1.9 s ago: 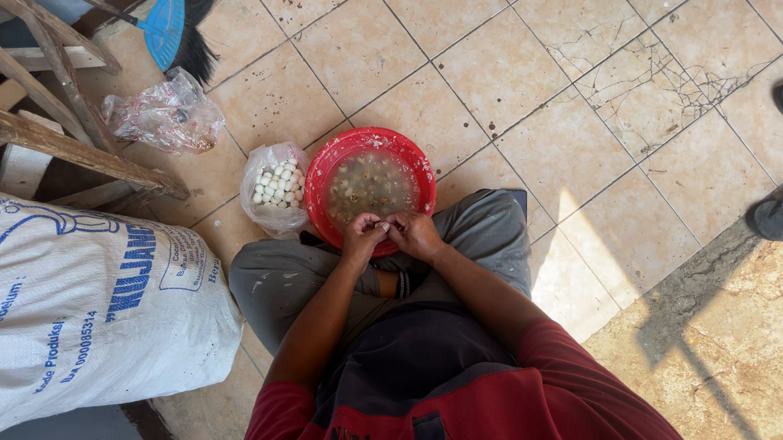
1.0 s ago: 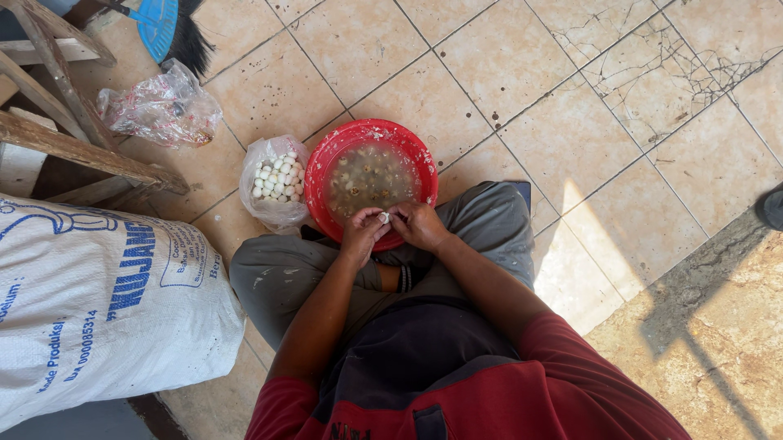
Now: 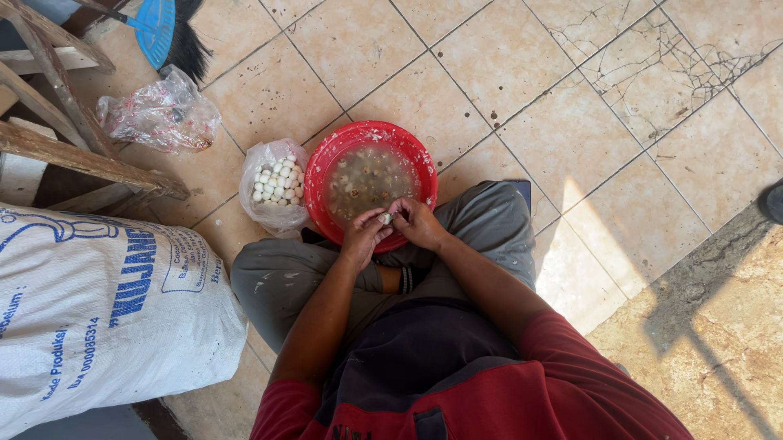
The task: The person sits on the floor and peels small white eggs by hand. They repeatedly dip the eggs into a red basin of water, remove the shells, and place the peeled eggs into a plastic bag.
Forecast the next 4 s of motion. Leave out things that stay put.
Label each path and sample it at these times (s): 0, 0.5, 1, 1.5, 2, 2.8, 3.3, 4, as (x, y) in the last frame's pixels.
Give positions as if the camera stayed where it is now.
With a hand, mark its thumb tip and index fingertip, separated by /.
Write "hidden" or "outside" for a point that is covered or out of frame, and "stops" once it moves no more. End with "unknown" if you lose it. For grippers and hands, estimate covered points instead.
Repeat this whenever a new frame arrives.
small quail egg: (385, 219) (384, 219) (383, 219) (384, 219) (385, 219) (379, 206) (383, 194) (382, 200)
left hand: (382, 216)/(387, 210) (384, 218)/(386, 212) (383, 217)/(383, 211) (384, 218)/(387, 212) (387, 216)/(390, 210) (377, 206)/(379, 195) (379, 200)/(378, 187) (372, 208)/(380, 191)
right hand: (394, 216)/(391, 215) (396, 214)/(390, 213) (389, 219)/(386, 213) (392, 215)/(390, 213) (392, 215)/(391, 212) (386, 214)/(385, 204) (390, 196)/(385, 190) (394, 196)/(390, 195)

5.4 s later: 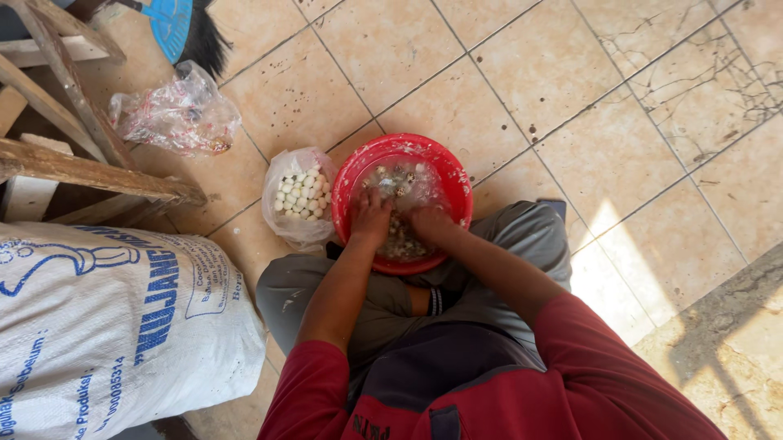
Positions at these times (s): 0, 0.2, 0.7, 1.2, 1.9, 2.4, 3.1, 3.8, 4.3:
left hand: (382, 219)/(389, 202) (383, 220)/(389, 206) (399, 223)/(395, 210) (399, 214)/(401, 204) (407, 214)/(405, 206) (401, 212)/(405, 201) (400, 210)/(404, 199) (403, 206)/(406, 194) (409, 211)/(410, 200)
right hand: (415, 228)/(407, 218) (413, 231)/(402, 221) (406, 253)/(404, 238) (411, 213)/(410, 214) (411, 213)/(414, 205) (417, 210)/(415, 203) (432, 204)/(427, 198) (424, 204)/(421, 198) (415, 206)/(412, 200)

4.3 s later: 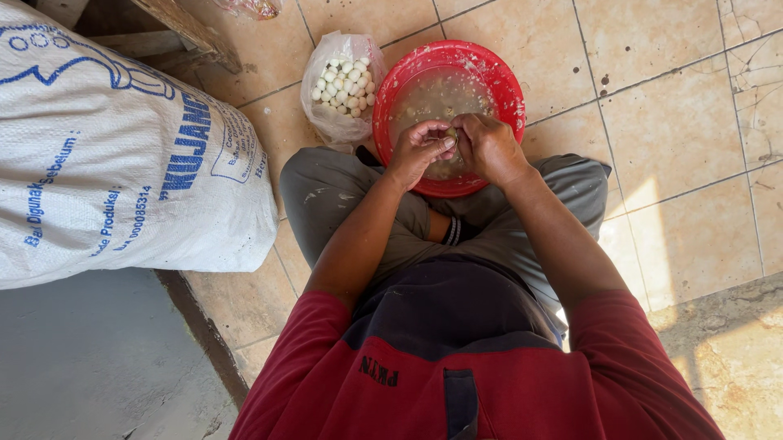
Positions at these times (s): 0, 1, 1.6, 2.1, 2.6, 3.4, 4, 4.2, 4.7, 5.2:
left hand: (448, 140)/(451, 129) (442, 131)/(447, 121) (448, 141)/(448, 128) (449, 145)/(452, 131) (446, 139)/(457, 126) (441, 133)/(446, 127) (442, 136)/(449, 132) (445, 137)/(451, 135) (438, 128)/(447, 124) (444, 130)/(448, 130)

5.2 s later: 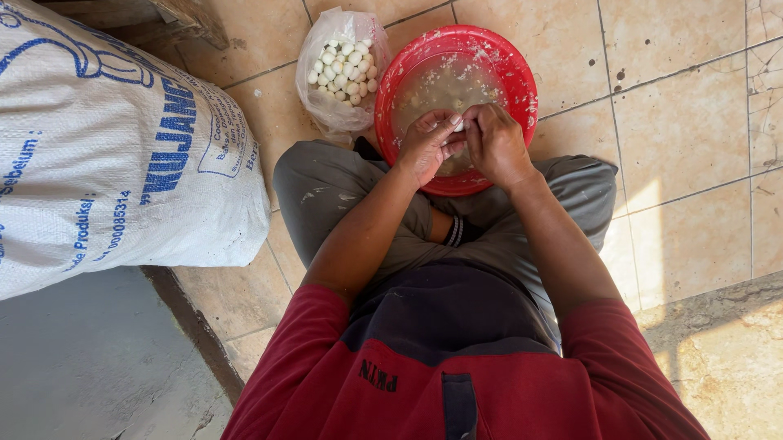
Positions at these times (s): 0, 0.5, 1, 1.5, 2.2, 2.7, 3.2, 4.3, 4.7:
small quail egg: (458, 123) (369, 86) hidden hidden hidden hidden hidden hidden hidden
left hand: (453, 118)/(456, 118) (366, 67)/(370, 71) (422, 93)/(414, 68) (437, 146)/(449, 123) (455, 135)/(460, 116) (455, 132)/(455, 114) (455, 130)/(459, 111) (454, 127)/(459, 117) (451, 131)/(456, 120)
right hand: (469, 124)/(470, 120) (471, 138)/(467, 129) (462, 126)/(461, 106) (468, 146)/(469, 133) (468, 140)/(468, 133) (459, 142)/(464, 123) (481, 128)/(481, 123) (473, 131)/(470, 121) (469, 132)/(470, 120)

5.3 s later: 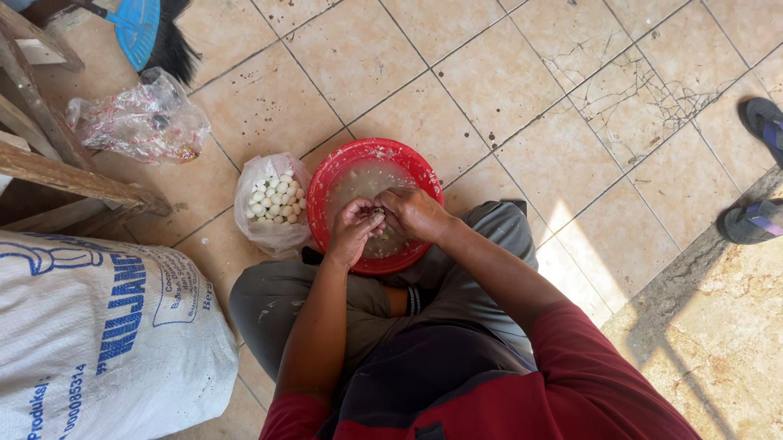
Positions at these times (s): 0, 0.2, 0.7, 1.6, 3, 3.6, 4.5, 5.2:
small quail egg: (378, 211) (379, 211) (374, 206) (383, 209) (379, 217) (384, 218) (385, 226) (383, 226)
left hand: (378, 214)/(376, 206) (377, 214)/(378, 204) (375, 213)/(369, 199) (383, 216)/(380, 202) (375, 214)/(374, 207) (382, 224)/(376, 208) (384, 230)/(382, 216) (375, 229)/(379, 211)
right hand: (385, 214)/(380, 202) (389, 206)/(386, 201) (382, 208)/(379, 203) (394, 208)/(391, 202) (385, 218)/(380, 213) (395, 220)/(393, 214) (392, 224)/(388, 219) (396, 226)/(393, 222)

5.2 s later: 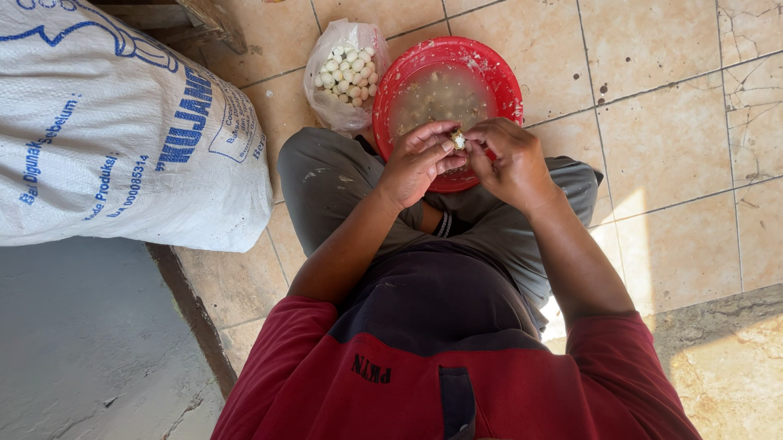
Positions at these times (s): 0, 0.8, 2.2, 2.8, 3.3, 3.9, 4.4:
small quail egg: (458, 141) (456, 150) (455, 145) (457, 149) (445, 143) (454, 152) (447, 156)
left hand: (446, 143)/(457, 125) (444, 151)/(455, 134) (453, 156)/(452, 136) (451, 156)/(457, 138) (435, 142)/(447, 129) (445, 151)/(448, 140) (447, 154)/(450, 145)
right hand: (474, 145)/(473, 138) (487, 140)/(479, 133) (467, 156)/(468, 138) (472, 151)/(471, 142) (487, 146)/(482, 142) (462, 151)/(457, 140) (462, 159)/(458, 144)

